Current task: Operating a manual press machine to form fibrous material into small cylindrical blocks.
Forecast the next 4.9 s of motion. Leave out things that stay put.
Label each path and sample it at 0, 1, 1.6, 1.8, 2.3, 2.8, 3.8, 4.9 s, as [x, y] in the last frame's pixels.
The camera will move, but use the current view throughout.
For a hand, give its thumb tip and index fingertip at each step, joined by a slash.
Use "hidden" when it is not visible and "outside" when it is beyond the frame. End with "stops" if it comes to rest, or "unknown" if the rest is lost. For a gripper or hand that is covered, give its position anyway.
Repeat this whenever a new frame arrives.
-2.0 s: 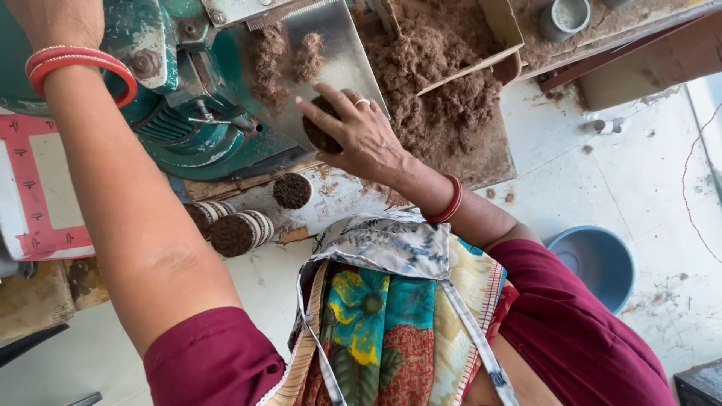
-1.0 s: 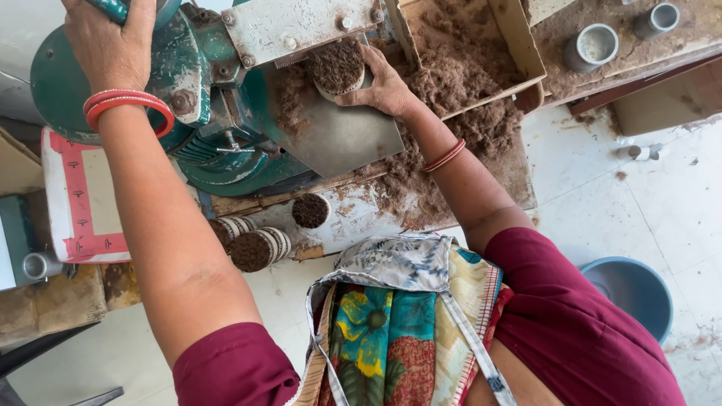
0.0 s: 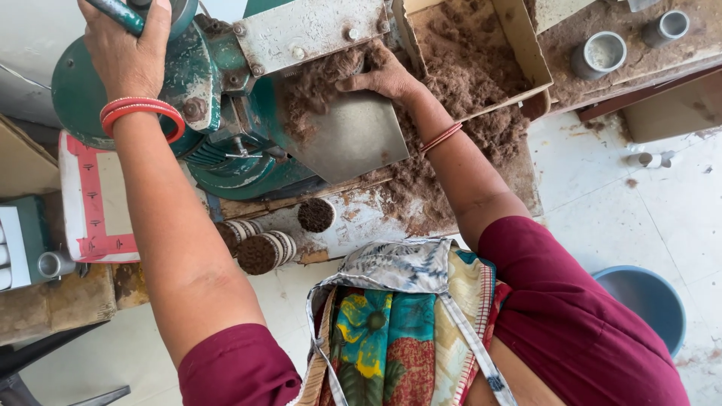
round brown fibre block with white rim: [343, 68] [342, 70] [349, 70] [351, 92] [347, 83] [341, 65] [347, 84] [350, 98]
left hand: [161, 13]/outside [155, 10]/outside [165, 5]/outside [162, 6]/outside [156, 14]/[133, 6] [157, 12]/[129, 2] [161, 9]/outside [153, 18]/outside
right hand: [342, 87]/[356, 44] [348, 90]/[362, 41] [339, 90]/[345, 49] [354, 113]/[353, 61] [351, 107]/[364, 56] [338, 87]/[339, 47] [342, 116]/[356, 53] [363, 129]/[355, 71]

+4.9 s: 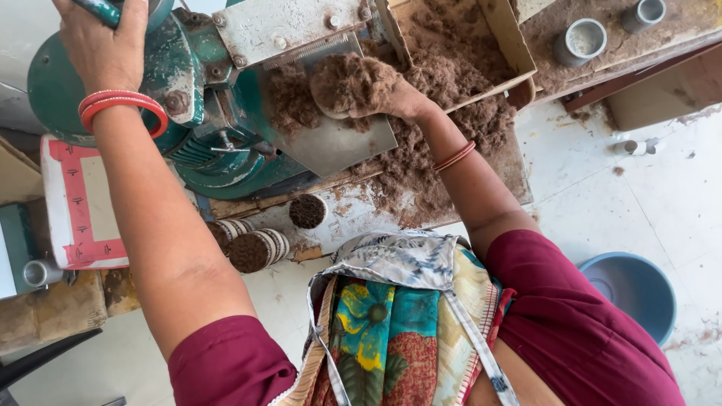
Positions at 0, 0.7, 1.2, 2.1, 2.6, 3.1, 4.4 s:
round brown fibre block with white rim: [337, 88] [328, 67] [326, 57] [329, 70] [333, 53] [335, 78] [336, 87]
right hand: [352, 119]/[341, 62] [327, 95]/[334, 34] [320, 75]/[320, 36] [328, 98]/[338, 42] [317, 70]/[317, 37] [347, 115]/[344, 57] [348, 115]/[349, 63]

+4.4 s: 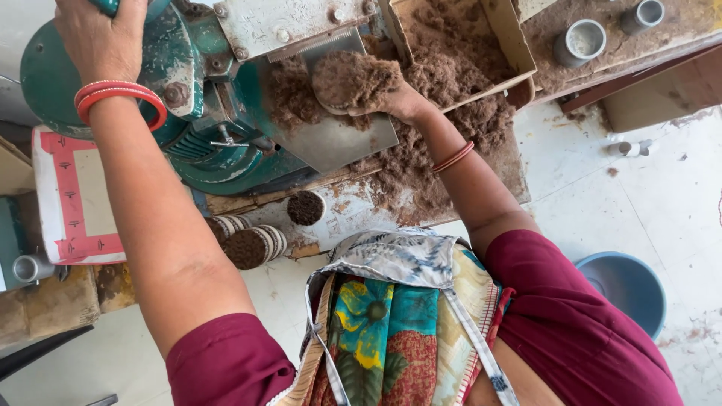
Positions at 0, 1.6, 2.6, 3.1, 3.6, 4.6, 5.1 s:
round brown fibre block with white rim: [338, 83] [338, 78] [345, 47] [338, 67] [322, 30] [329, 48] [334, 35]
green machine handwheel with handle: [113, 6] [116, 7] hidden hidden outside outside outside
left hand: outside [135, 10]/outside unknown
right hand: [351, 112]/[351, 60] [349, 110]/[345, 52] [345, 76]/[354, 21] [342, 106]/[348, 48] [321, 46]/[321, 15] [331, 75]/[344, 22] [318, 49]/[320, 26]

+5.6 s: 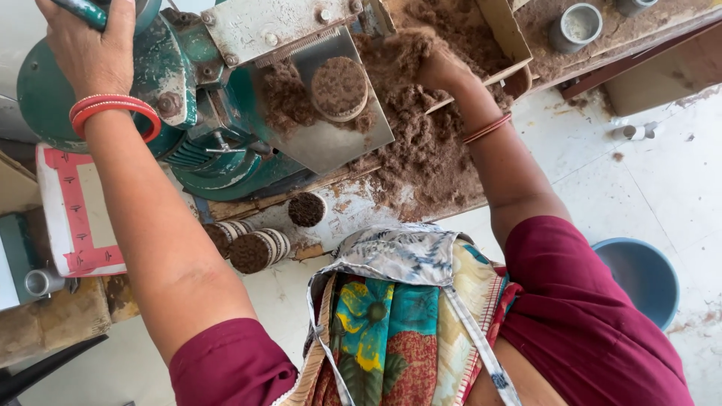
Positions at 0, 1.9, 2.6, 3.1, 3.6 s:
round brown fibre block with white rim: [340, 89] [328, 74] [314, 53] [326, 78] [322, 66]
green machine handwheel with handle: [104, 12] hidden [100, 30] hidden hidden
left hand: [119, 17]/outside [114, 30]/[108, 34] [118, 21]/[94, 12] [119, 22]/[93, 11] unknown
right hand: [389, 85]/[382, 46] [334, 111]/[336, 44] [312, 73]/[322, 27] [331, 110]/[333, 48] [325, 98]/[338, 38]

